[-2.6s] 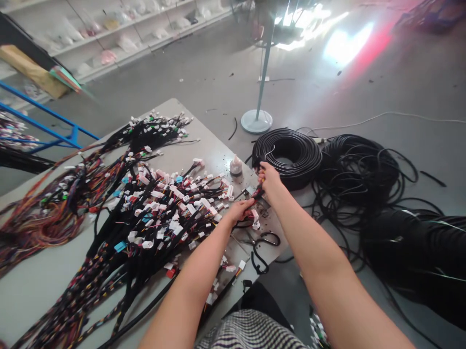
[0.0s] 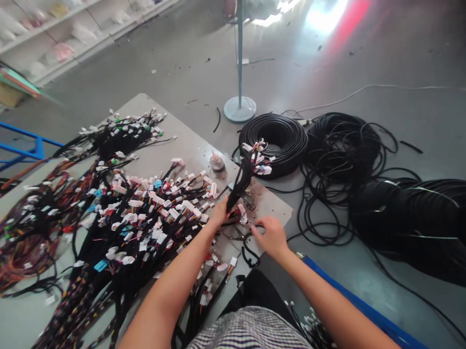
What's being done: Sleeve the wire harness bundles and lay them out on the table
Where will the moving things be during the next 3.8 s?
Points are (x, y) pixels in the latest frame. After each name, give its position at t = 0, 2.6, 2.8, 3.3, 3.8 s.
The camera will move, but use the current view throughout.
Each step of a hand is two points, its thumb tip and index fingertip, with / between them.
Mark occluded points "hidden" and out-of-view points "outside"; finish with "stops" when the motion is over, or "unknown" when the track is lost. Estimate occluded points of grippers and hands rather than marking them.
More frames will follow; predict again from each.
black scissors: (249, 245) (265, 249) stops

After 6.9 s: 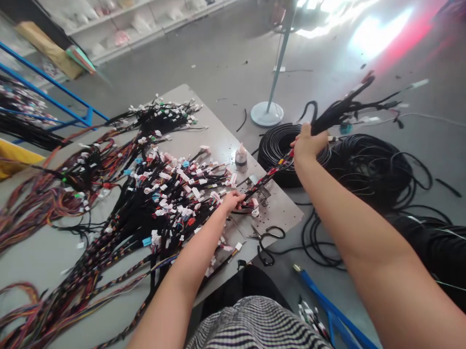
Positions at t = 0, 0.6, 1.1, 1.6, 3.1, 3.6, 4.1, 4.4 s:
multicolored wire harness with connectors: (262, 181) (246, 191) (247, 190) (247, 193) (225, 208) stops
black sleeving tube: hidden hidden hidden hidden (310, 320) outside (234, 332) outside
left hand: (247, 195)/(240, 198) (245, 194)/(245, 197) (246, 193)/(246, 198) (245, 192)/(247, 201) (202, 301)/(190, 307) (180, 340)/(169, 344) (209, 348)/(205, 342) (260, 338)/outside
right hand: (308, 118)/(306, 121) (235, 227)/(232, 224) (270, 225)/(266, 225) (254, 195)/(249, 205) unknown

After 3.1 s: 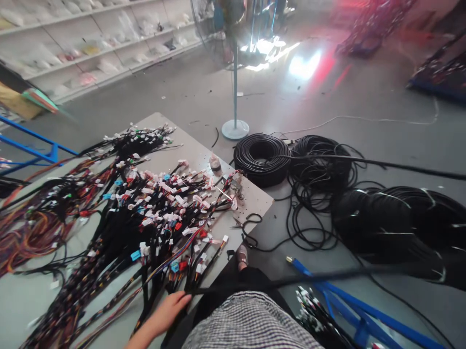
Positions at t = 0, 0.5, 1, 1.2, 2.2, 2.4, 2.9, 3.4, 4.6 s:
multicolored wire harness with connectors: (208, 215) (208, 215) (208, 215) (208, 215) (208, 215) (208, 215) (222, 203) (226, 203) (230, 206)
black sleeving tube: (291, 281) (221, 324) (230, 308) (256, 306) (250, 209) (252, 193) (239, 180) (239, 186) (237, 188)
left hand: (197, 293)/(188, 308) (179, 322)/(170, 339) (208, 327)/(205, 328) (246, 292)/(241, 318) (247, 201)/(246, 209) (233, 196)/(236, 202) (224, 196)/(224, 202) (224, 198)/(228, 194) (222, 194)/(227, 204)

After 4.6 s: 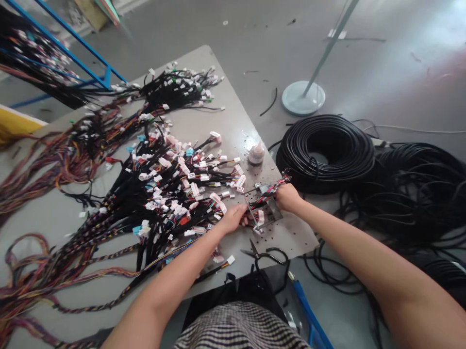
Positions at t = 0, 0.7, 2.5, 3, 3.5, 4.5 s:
multicolored wire harness with connectors: (251, 206) (248, 205) (192, 256) (131, 278) (206, 233) (265, 192)
black sleeving tube: (271, 197) (271, 197) (151, 279) (68, 306) (141, 267) hidden
left hand: (248, 204)/(249, 217) (250, 211)/(250, 214) (42, 331)/(46, 332) unknown

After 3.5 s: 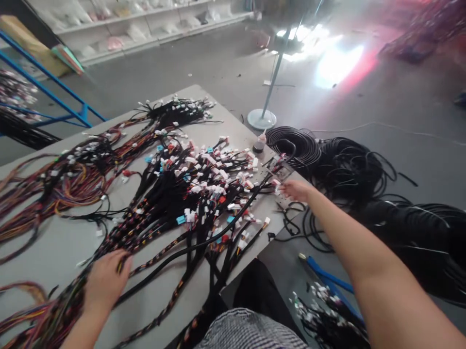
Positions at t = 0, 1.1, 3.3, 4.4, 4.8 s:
multicolored wire harness with connectors: (229, 225) (279, 162) (277, 163) (269, 169) (266, 171)
black scissors: (289, 215) (289, 215) (289, 215) (294, 206) (283, 186)
left hand: (153, 244)/(151, 243) (281, 159)/(274, 174) (276, 159)/(273, 175) unknown

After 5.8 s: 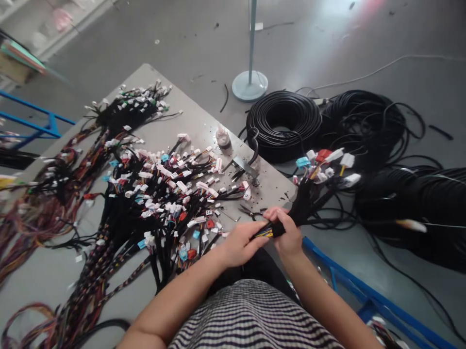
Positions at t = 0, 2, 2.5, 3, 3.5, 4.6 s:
multicolored wire harness with connectors: hidden hidden hidden (161, 308) (148, 335) (135, 343)

